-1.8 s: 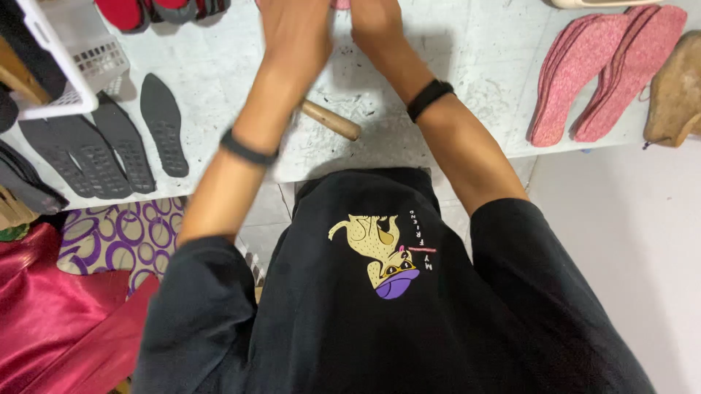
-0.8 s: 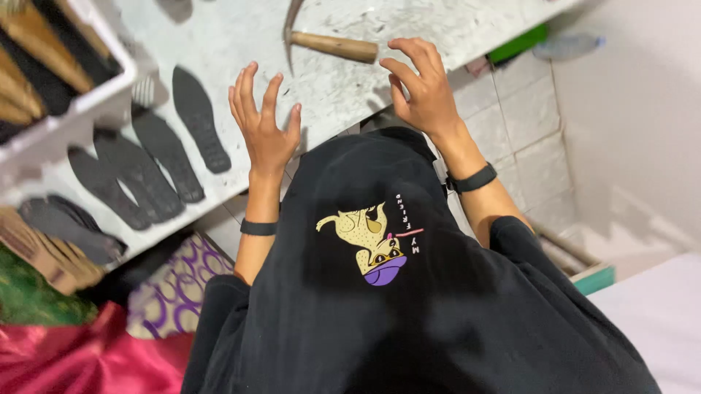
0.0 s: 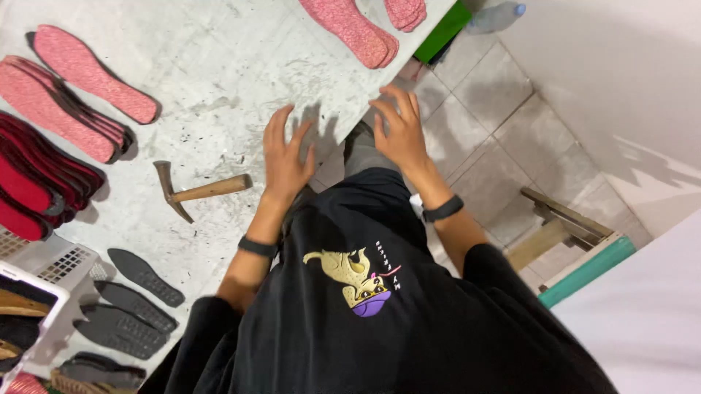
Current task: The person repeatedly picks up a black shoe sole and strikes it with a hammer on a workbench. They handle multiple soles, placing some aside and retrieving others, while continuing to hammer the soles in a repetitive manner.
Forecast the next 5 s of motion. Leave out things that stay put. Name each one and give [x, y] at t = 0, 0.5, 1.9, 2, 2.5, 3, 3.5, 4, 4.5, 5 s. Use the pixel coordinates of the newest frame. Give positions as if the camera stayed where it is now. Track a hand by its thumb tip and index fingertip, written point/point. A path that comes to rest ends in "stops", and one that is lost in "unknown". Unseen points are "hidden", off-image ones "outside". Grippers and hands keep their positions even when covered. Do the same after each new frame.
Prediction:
wooden-handled hammer: [200, 192] [200, 192] [200, 192] [278, 160] [264, 136] [248, 146] [239, 169] stops
pink insole with tan underside: [344, 24] outside [263, 181] [260, 204] [248, 225] [225, 214] [217, 226] [204, 230] [207, 237] [194, 271]
black treaded sole with red logo: [137, 306] [137, 306] [137, 306] [137, 306] [137, 306] [137, 306] [137, 306] [137, 306] [137, 306] [199, 290]
left hand: [309, 147]/[306, 121] [368, 30]/outside [253, 183]/[233, 181] [252, 205]/[233, 201] [247, 218]/[226, 210] [230, 201]/[213, 197] [241, 212]/[203, 205] [247, 213]/[196, 208] [214, 272]/[189, 279] [227, 290]/[198, 301]
right hand: [376, 118]/[371, 104] [380, 47]/[374, 18] [321, 162]/[289, 157] [312, 176]/[282, 177] [278, 158]/[260, 162] [269, 158]/[250, 161] [254, 207]/[224, 196] [247, 210]/[229, 197] [232, 211]/[212, 201] [219, 280]/[198, 266]

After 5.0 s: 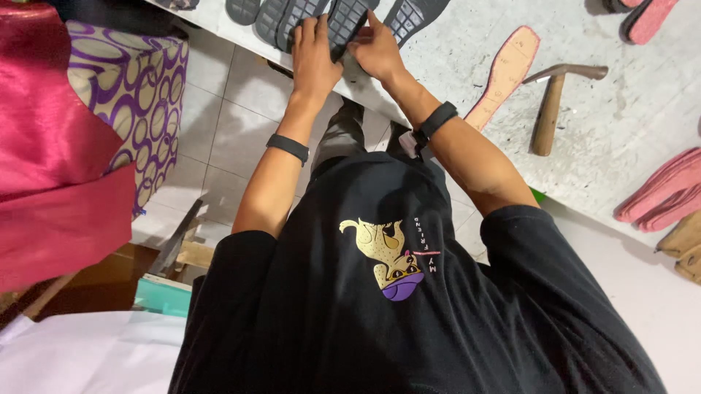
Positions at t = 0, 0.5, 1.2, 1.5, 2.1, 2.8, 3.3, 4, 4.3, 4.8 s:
wooden-handled hammer: [550, 104] [550, 104] [550, 104] [550, 104] [550, 104] [550, 104] [550, 104] [550, 104] [550, 104] [523, 114]
pink insole with tan underside: [502, 80] [502, 80] [463, 67] [473, 82] [472, 82] [472, 77] [449, 106] [457, 119] [502, 68] [539, 52]
black treaded sole with red logo: [346, 20] [381, 53] [446, 81] [453, 90] [454, 95] [457, 93] [444, 89] [441, 104] [483, 58] [507, 59]
left hand: [337, 63]/[324, 15] [376, 105]/[385, 44] [422, 96]/[428, 67] [431, 107]/[436, 76] [434, 109]/[430, 87] [432, 112]/[463, 67] [468, 61]/[474, 23] [453, 64]/[458, 54] [503, 73]/[507, 66] [522, 31]/[530, 67]
right hand: [351, 48]/[368, 10] [381, 82]/[392, 65] [431, 127]/[446, 103] [442, 138]/[452, 109] [435, 146]/[453, 111] [445, 139]/[453, 106] [430, 134]/[443, 103] [449, 148]/[465, 123] [503, 121]/[543, 92] [522, 130]/[534, 120]

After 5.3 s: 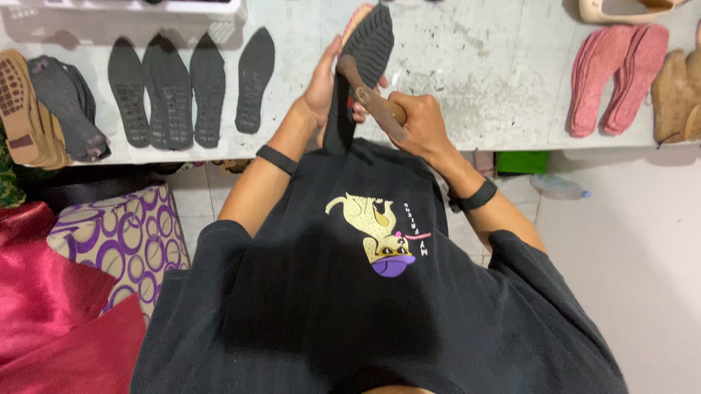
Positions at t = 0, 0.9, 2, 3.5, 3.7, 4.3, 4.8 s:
wooden-handled hammer: [383, 107] [413, 52] [398, 64] [372, 81] [368, 89] [363, 111] [383, 90]
pink insole with tan underside: [349, 33] [332, 40] [321, 104] [316, 98] [319, 93] [321, 71] [312, 63]
black treaded sole with red logo: [353, 79] [350, 68] [342, 71] [334, 55] [338, 49] [337, 38] [324, 20]
left hand: [333, 35]/[378, 83] [315, 24]/[372, 61] [308, 21]/[364, 59] [297, 3]/[356, 29] outside/[356, 20] outside/[339, 12] outside
right hand: [379, 115]/[391, 115] [397, 67]/[404, 57] [387, 79]/[388, 68] [375, 96]/[382, 94] [374, 107]/[380, 105] [369, 130]/[378, 129] [382, 117]/[388, 112]

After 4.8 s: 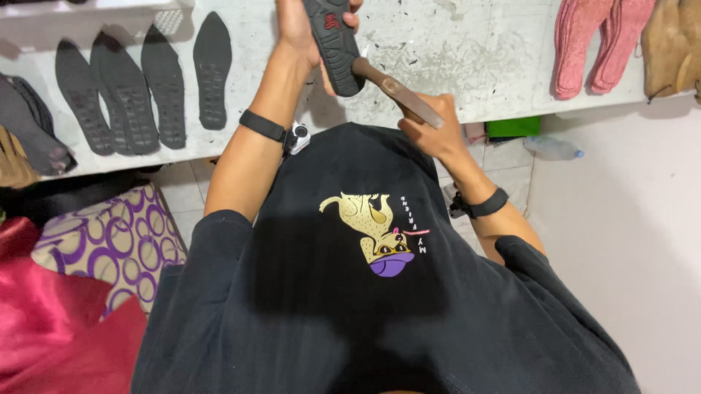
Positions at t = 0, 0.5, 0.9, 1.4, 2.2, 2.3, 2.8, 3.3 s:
wooden-handled hammer: [407, 98] [394, 72] [383, 53] [367, 35] outside [428, 13] [420, 39] outside
pink insole with tan underside: [323, 71] [326, 77] [327, 74] [315, 36] [317, 59] [321, 68] [326, 52] [320, 38]
black treaded sole with red logo: [332, 26] [332, 26] [336, 23] [336, 36] [340, 17] [342, 26] [347, 14] [339, 3]
right hand: [402, 122]/[407, 116] [399, 89]/[402, 86] [393, 71]/[400, 66] [366, 47]/[364, 38] [408, 27]/[415, 22] [413, 35]/[422, 33] [413, 59]/[420, 57] [411, 31]/[414, 29]

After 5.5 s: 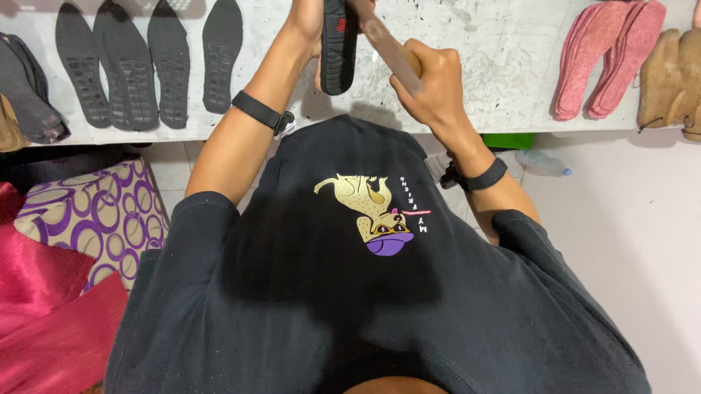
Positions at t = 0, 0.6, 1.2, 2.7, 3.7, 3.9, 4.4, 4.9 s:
wooden-handled hammer: [394, 53] [465, 47] [401, 87] [405, 131] [432, 90] [452, 68] [475, 41] [414, 80]
pink insole with tan underside: [320, 66] [354, 100] [352, 105] hidden [355, 96] [360, 50] [362, 98] [356, 108]
black treaded sole with red logo: [340, 27] [377, 64] [368, 69] hidden [375, 49] [384, 55] [393, 68] [381, 77]
left hand: outside/[365, 2] [330, 11]/[412, 40] [322, 27]/[391, 48] unknown
right hand: [396, 78]/[405, 73] [442, 66]/[440, 50] [407, 111]/[416, 111] [410, 152]/[419, 149] [429, 115]/[431, 108] [442, 97]/[445, 90] [449, 71]/[450, 53] [417, 113]/[417, 99]

